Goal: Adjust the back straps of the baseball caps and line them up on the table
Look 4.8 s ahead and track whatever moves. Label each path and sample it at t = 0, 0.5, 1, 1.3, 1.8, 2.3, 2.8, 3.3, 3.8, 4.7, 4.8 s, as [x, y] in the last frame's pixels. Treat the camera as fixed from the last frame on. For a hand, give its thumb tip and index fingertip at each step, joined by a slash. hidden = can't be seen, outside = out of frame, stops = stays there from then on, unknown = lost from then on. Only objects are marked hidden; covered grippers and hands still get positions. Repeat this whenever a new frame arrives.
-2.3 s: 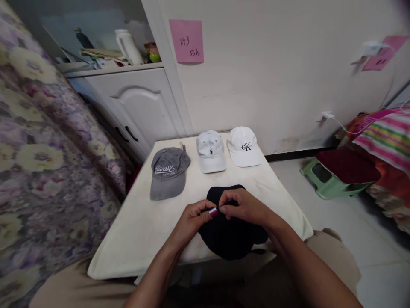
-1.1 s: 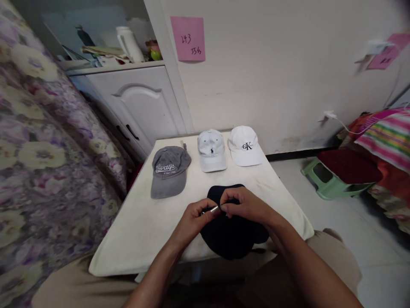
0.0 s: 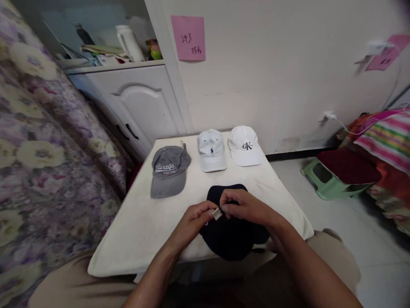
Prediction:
left hand: [218, 211]/[220, 217] [217, 212]/[214, 219] [216, 212]/[212, 220] [217, 211]/[212, 219] [220, 214]/[213, 221] [221, 214]/[211, 224] [223, 217]/[211, 228] [225, 217]/[213, 228] stops
right hand: [223, 211]/[225, 213] [225, 209]/[228, 213] [224, 212]/[227, 215] [222, 210]/[225, 215] [225, 214]/[229, 220] [224, 213]/[227, 219] [224, 213]/[224, 213] [221, 222]/[224, 215] [229, 215]/[225, 213] [224, 220]/[223, 213] [224, 221]/[224, 214]

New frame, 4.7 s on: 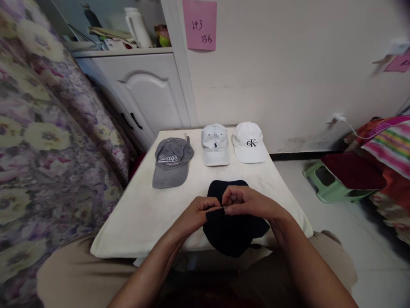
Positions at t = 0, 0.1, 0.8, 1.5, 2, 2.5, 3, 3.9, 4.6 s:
black baseball cap: [233, 222] [233, 223] [232, 224] [233, 223] [233, 221] [239, 221] [242, 222] [239, 217] [239, 214]
left hand: [225, 208]/[216, 218] [225, 209]/[215, 218] [215, 195]/[221, 217] [225, 215]/[221, 217] [219, 214]/[214, 216] [229, 211]/[225, 215] [230, 214]/[228, 212] [228, 208]/[228, 202] [230, 202]/[230, 193]
right hand: [226, 213]/[225, 207] [225, 214]/[225, 207] [224, 217]/[225, 210] [226, 209]/[226, 204] [245, 227]/[244, 215] [249, 216]/[246, 208] [237, 209]/[237, 204] [237, 200]/[237, 196] [236, 193]/[237, 192]

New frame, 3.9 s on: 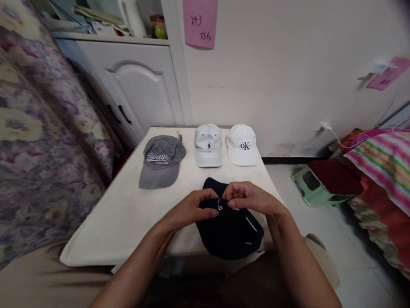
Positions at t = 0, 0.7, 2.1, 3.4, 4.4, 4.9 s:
left hand: [219, 214]/[219, 207] [221, 208]/[221, 197] [218, 204]/[220, 197] [216, 201]/[217, 194] stops
right hand: [228, 206]/[229, 201] [228, 199]/[229, 198] [226, 196]/[224, 193] [222, 195]/[224, 196] [226, 196]/[226, 196] [222, 191]/[224, 192]

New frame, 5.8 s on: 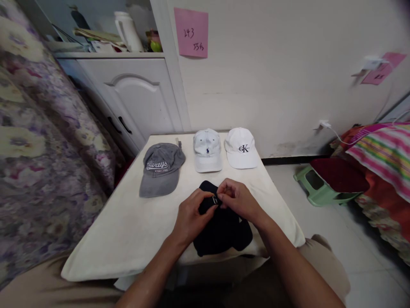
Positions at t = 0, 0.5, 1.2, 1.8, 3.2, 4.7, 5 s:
left hand: [214, 205]/[215, 198] [214, 205]/[216, 198] [215, 208]/[218, 200] [215, 210]/[216, 202] [209, 213]/[211, 201] [206, 201]/[203, 207] [199, 208]/[195, 216]
right hand: [219, 197]/[219, 196] [222, 197]/[220, 197] [221, 201]/[220, 200] [220, 206]/[218, 204] [218, 212]/[219, 209] [244, 214]/[240, 211] [252, 201]/[244, 200]

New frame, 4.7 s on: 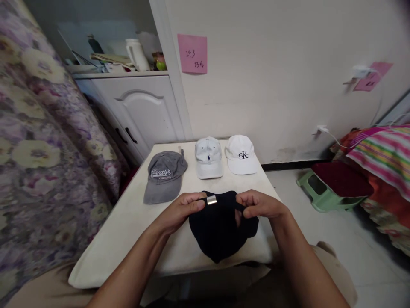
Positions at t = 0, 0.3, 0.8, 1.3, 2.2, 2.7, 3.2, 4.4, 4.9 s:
black baseball cap: [222, 225] [224, 229] [225, 232] [222, 235] [218, 224] [212, 220] [208, 217] [209, 222] [212, 222]
left hand: [208, 204]/[205, 211] [201, 211]/[198, 219] [207, 220]/[211, 227] [200, 211]/[198, 219] unknown
right hand: [244, 217]/[240, 214] [250, 203]/[243, 203] [247, 204]/[241, 204] [261, 225]/[253, 212] [250, 190]/[241, 187] unknown

